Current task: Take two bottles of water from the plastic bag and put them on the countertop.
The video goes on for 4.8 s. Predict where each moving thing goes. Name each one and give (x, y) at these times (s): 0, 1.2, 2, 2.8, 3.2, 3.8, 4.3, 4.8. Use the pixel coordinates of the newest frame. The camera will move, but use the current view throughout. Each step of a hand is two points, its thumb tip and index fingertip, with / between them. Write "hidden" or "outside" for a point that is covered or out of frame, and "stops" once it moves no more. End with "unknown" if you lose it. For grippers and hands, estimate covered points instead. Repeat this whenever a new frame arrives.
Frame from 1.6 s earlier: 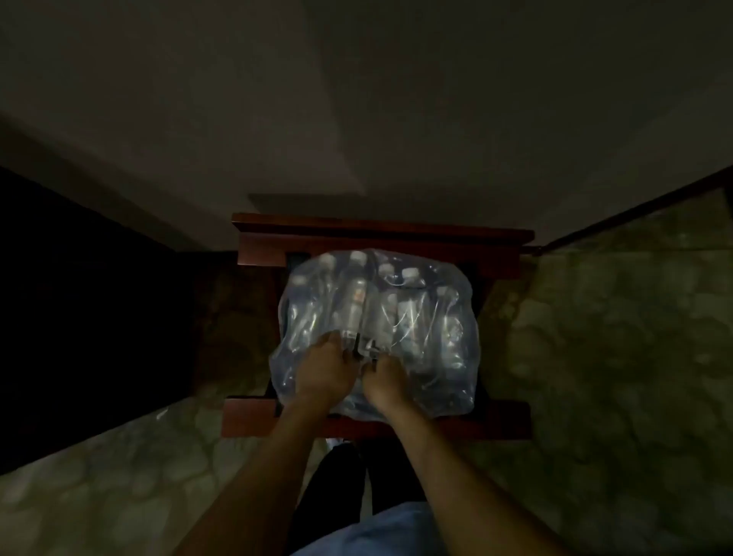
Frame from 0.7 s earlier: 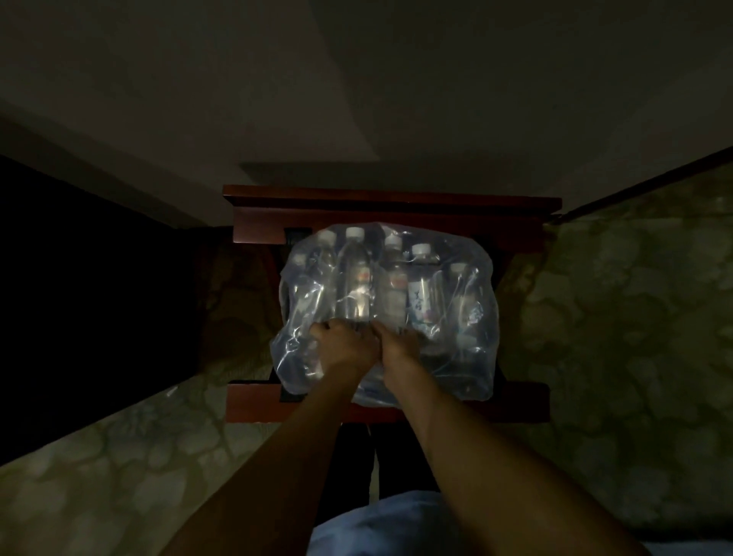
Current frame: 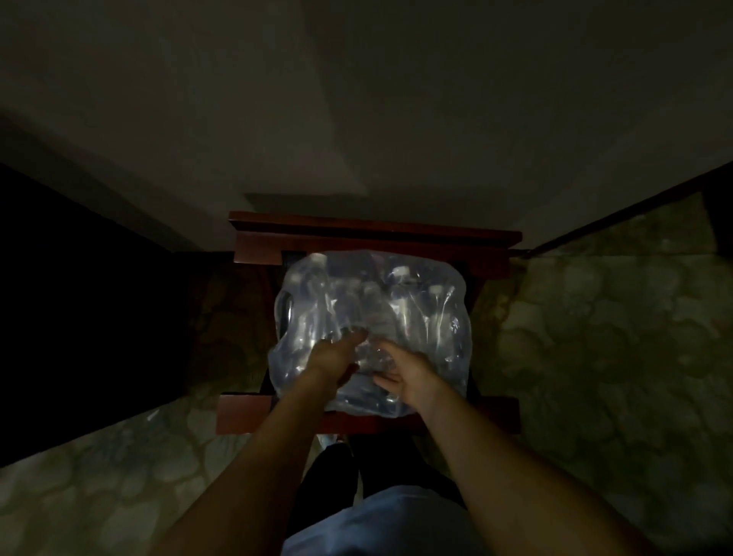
clear water bottle with white cap: (349, 344) outside hidden hidden hidden hidden hidden hidden
clear water bottle with white cap: (379, 342) outside hidden hidden hidden hidden hidden hidden
left hand: (365, 330)/(359, 339) outside unknown
right hand: (370, 341)/(373, 348) outside unknown

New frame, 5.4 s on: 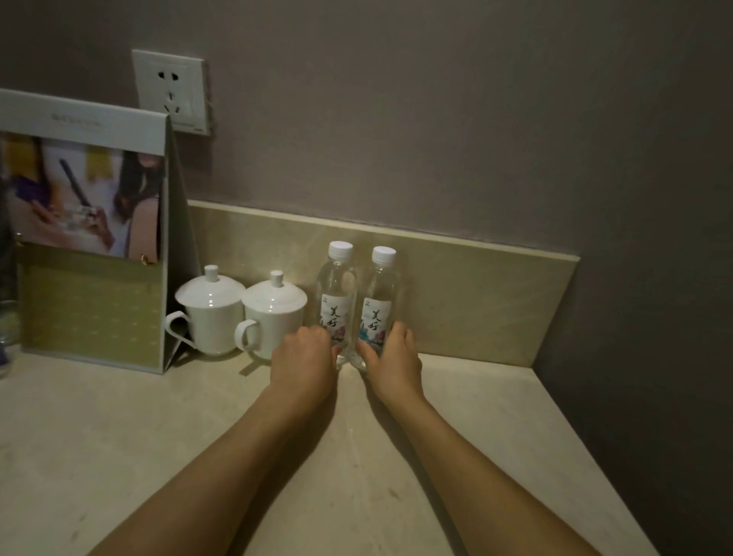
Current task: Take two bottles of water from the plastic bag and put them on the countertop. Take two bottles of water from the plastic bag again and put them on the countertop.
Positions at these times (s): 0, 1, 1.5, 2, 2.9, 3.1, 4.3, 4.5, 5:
left hand: (336, 340)/(319, 338) (332, 335)/(318, 337) (331, 337)/(316, 337) (356, 350)/(340, 350) outside outside outside outside outside
right hand: (360, 338)/(383, 332) (353, 336)/(375, 331) (353, 335)/(377, 330) (378, 352)/(402, 341) outside outside outside outside outside

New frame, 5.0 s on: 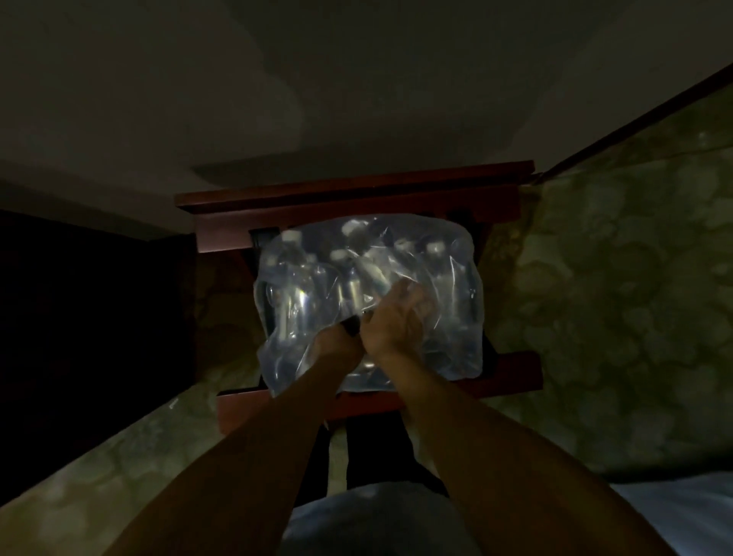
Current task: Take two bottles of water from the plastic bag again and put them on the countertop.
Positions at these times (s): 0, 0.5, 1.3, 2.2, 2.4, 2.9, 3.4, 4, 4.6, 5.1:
clear water bottle with white cap: hidden hidden (342, 357) (179, 511) outside hidden hidden hidden hidden hidden
clear water bottle with white cap: hidden hidden (381, 369) (305, 487) outside hidden hidden hidden hidden hidden
left hand: (357, 325)/(354, 342) (365, 326)/(365, 339) (363, 339)/(374, 343) (266, 518)/(286, 479) outside unknown
right hand: (370, 309)/(402, 277) (362, 308)/(380, 310) (365, 347)/(382, 344) (281, 441)/(374, 376) outside/(290, 534) unknown

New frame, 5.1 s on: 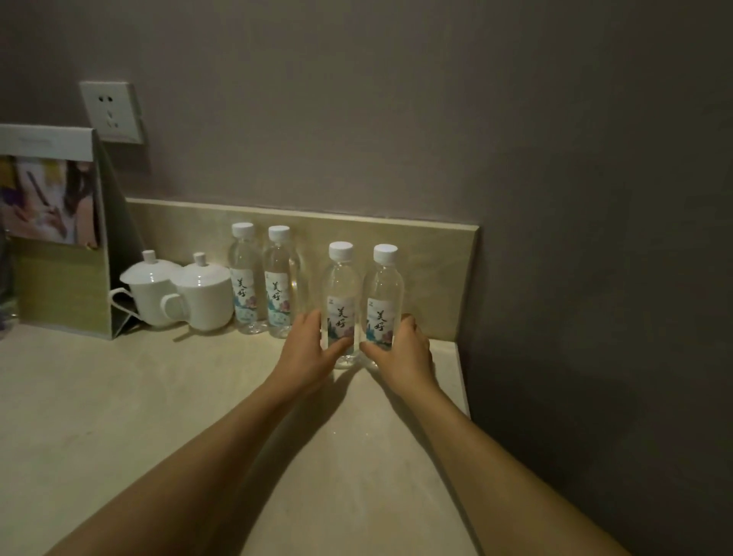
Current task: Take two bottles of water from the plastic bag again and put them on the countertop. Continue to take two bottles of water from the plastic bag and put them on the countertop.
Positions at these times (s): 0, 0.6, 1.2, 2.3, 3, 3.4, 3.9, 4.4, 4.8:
clear water bottle with white cap: (340, 305) (322, 293) (321, 287) (320, 287) (319, 288) (319, 288) hidden hidden hidden
clear water bottle with white cap: (381, 308) (357, 298) (352, 291) (354, 292) (355, 291) (355, 291) hidden hidden hidden
left hand: (350, 333)/(336, 317) (327, 316)/(311, 316) (321, 311)/(309, 315) (321, 312)/(309, 315) (337, 329)/(324, 342) (571, 415)/(538, 424) outside outside outside
right hand: (361, 342)/(390, 323) (335, 328)/(365, 318) (332, 323)/(363, 313) (337, 318)/(366, 316) (358, 335)/(391, 331) (593, 412)/(604, 401) outside outside outside

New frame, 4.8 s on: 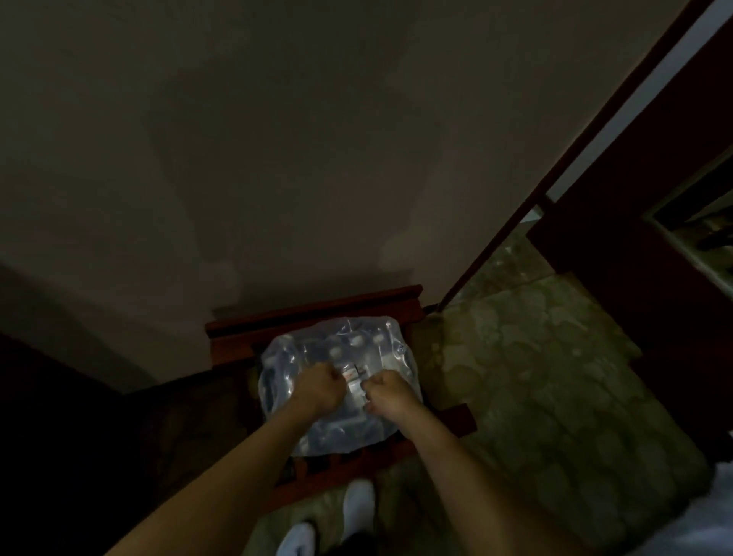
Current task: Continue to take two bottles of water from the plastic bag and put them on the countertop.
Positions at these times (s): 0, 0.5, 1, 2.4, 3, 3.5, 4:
clear water bottle with white cap: hidden hidden hidden (334, 393) (361, 405) (355, 363) outside
clear water bottle with white cap: hidden hidden hidden (360, 396) (399, 398) (400, 334) (182, 152)
left hand: (341, 377)/(340, 392) (343, 376)/(348, 379) (329, 389)/(301, 384) (343, 369)/(340, 376) (368, 380)/(382, 400) (382, 378)/(373, 376) (157, 440)/(146, 348)
right hand: (361, 382)/(360, 393) (341, 396)/(350, 382) (340, 392)/(342, 400) (347, 384)/(347, 398) (380, 382)/(392, 392) (394, 378)/(404, 336) (255, 271)/(265, 239)

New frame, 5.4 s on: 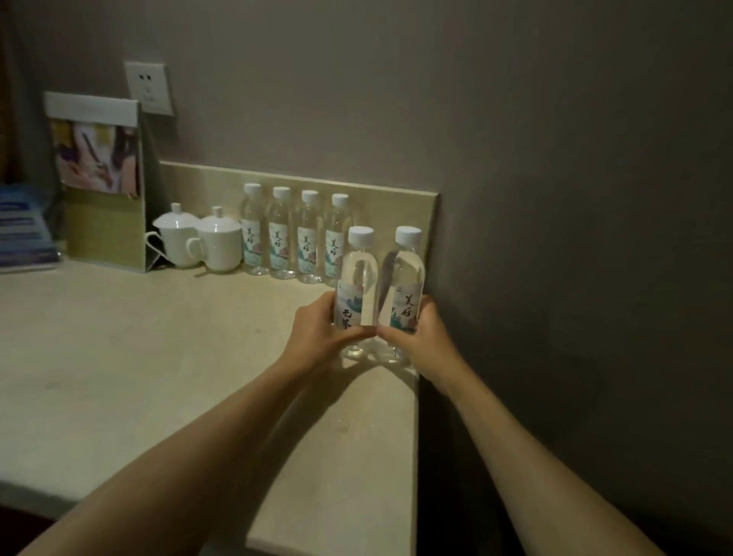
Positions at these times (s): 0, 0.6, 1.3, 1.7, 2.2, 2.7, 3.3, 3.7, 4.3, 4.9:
clear water bottle with white cap: (356, 293) (354, 269) (360, 261) (364, 256) (366, 250) (367, 246) (367, 245) (368, 246) (366, 244) (361, 242)
clear water bottle with white cap: (401, 295) (387, 272) (390, 264) (391, 257) (392, 250) stops
left hand: (378, 329)/(357, 300) (372, 302)/(356, 279) (360, 303)/(355, 283) (365, 295)/(352, 283) (367, 283)/(352, 283) (365, 279)/(356, 282) (363, 282)/(355, 284) (361, 282)/(359, 281) (364, 279)/(356, 283) (416, 293)/(396, 296)
right hand: (373, 327)/(400, 301) (365, 307)/(393, 285) (379, 307)/(401, 293) (381, 297)/(403, 287) (383, 287)/(406, 279) (382, 283)/(405, 273) (383, 281)/(404, 274) (382, 281)/(404, 275) (381, 281)/(404, 276) (440, 291)/(449, 297)

